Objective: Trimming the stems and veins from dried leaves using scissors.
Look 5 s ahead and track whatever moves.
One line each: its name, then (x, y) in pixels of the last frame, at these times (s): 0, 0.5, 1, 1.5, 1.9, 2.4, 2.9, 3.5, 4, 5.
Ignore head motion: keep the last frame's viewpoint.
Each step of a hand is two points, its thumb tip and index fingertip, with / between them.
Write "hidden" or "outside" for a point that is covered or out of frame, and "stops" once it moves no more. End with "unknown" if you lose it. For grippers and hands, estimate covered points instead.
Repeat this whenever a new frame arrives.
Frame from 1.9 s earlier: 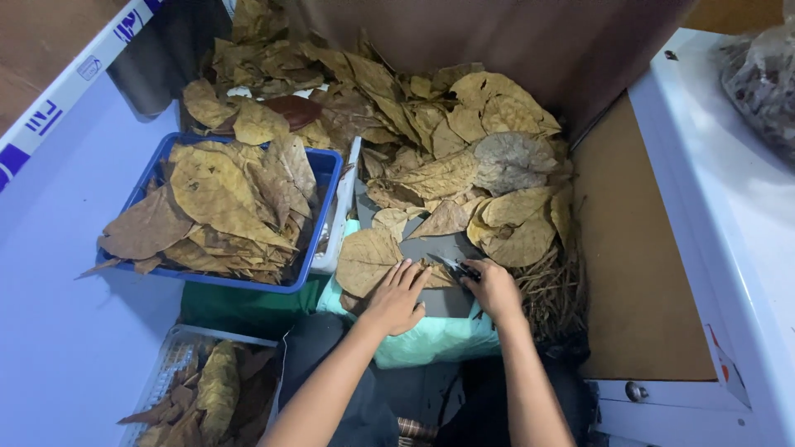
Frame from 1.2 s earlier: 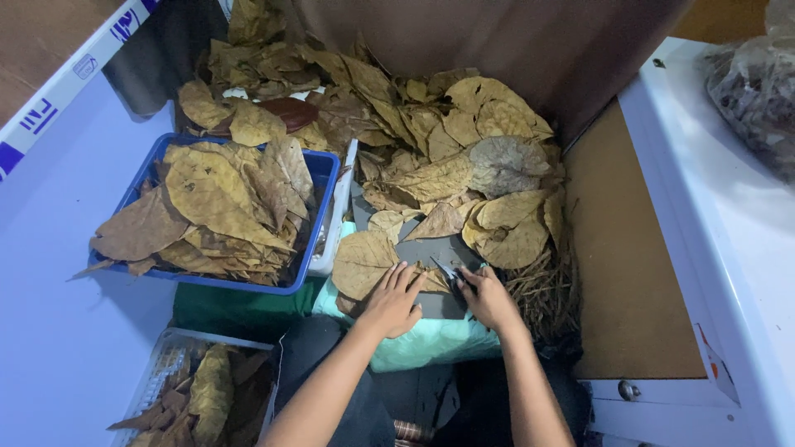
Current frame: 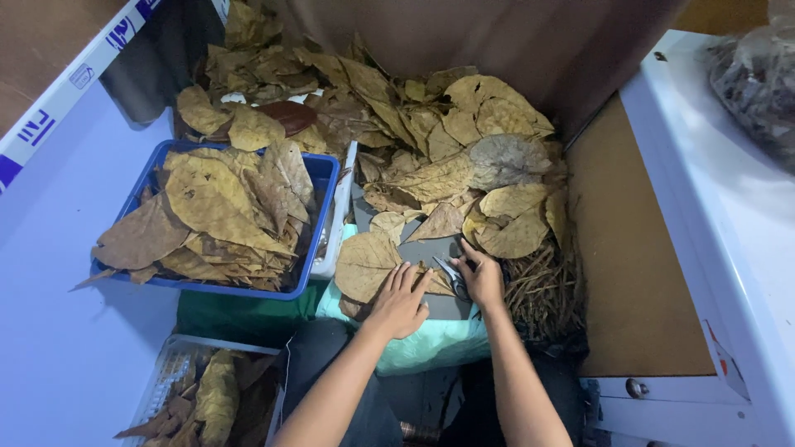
small black-handled scissors: (453, 277) (453, 277) (453, 277) (453, 277) (453, 277) (453, 277) (458, 279) (468, 313) (450, 363) (432, 364)
tan dried leaf with rounded top and tapered base: (378, 269) (378, 269) (378, 269) (378, 269) (378, 269) (378, 269) (386, 268) (412, 256) stops
left hand: (425, 305)/(431, 272) (427, 279)/(424, 249) (431, 280)/(417, 250) (433, 280)/(417, 248) (432, 279)/(416, 248) (433, 279)/(416, 248) (440, 291)/(429, 254) (439, 291)/(414, 246) (433, 302)/(425, 242) (436, 302)/(419, 244)
right hand: (453, 262)/(459, 242) (452, 265)/(462, 246) (457, 264)/(469, 244) (456, 266)/(467, 242) (463, 266)/(476, 237) (554, 272)/(574, 255) (464, 294)/(469, 278) (461, 329)/(473, 313) (434, 368)/(438, 363) (422, 361)/(433, 359)

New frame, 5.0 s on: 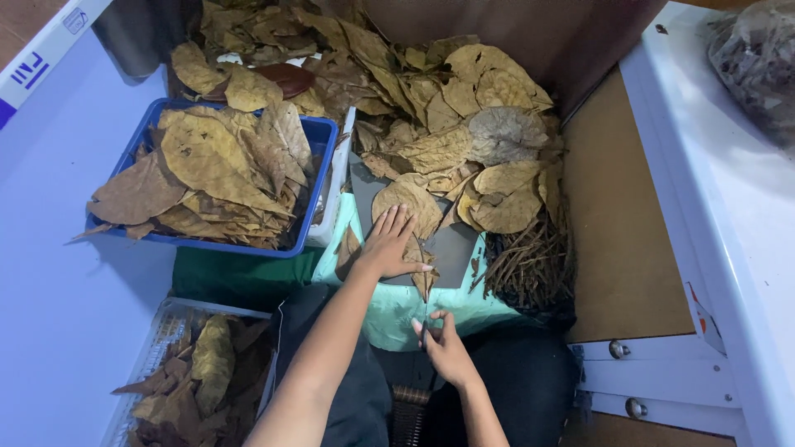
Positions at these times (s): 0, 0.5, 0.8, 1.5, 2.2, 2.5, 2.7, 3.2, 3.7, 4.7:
left hand: (430, 269)/(415, 212) (430, 268)/(409, 215) (428, 268)/(408, 215) (428, 268)/(408, 215) (427, 268)/(408, 215) (428, 268)/(407, 215) (429, 268)/(408, 216) (428, 267)/(409, 216) (427, 262)/(410, 217) (414, 254)/(413, 224)

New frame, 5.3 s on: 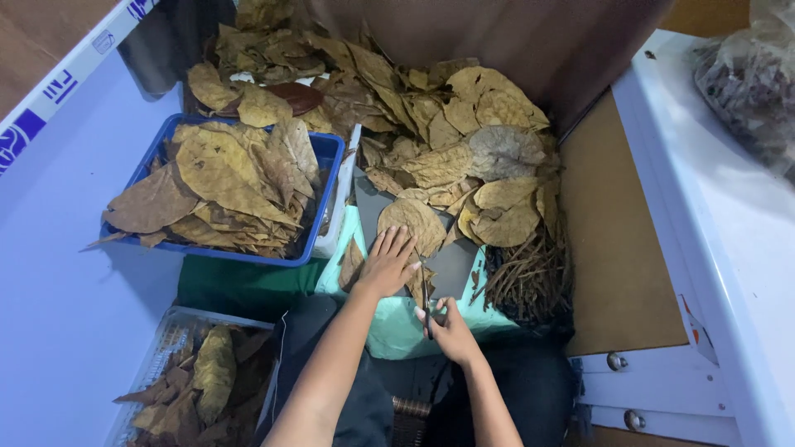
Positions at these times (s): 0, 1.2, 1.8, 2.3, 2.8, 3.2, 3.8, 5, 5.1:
small black-handled scissors: (429, 310) (431, 297) (430, 293) (432, 293) (433, 299) (429, 293) (432, 291) stops
left hand: (419, 264)/(416, 234) (422, 265)/(412, 235) (421, 269)/(412, 236) (419, 275)/(412, 237) stops
right hand: (419, 310)/(438, 313) (420, 297)/(433, 300) (419, 292)/(435, 295) (420, 290)/(435, 294) (420, 291)/(442, 301) (414, 293)/(432, 296) (417, 294)/(434, 292) (424, 295)/(442, 287) (424, 295)/(441, 295)

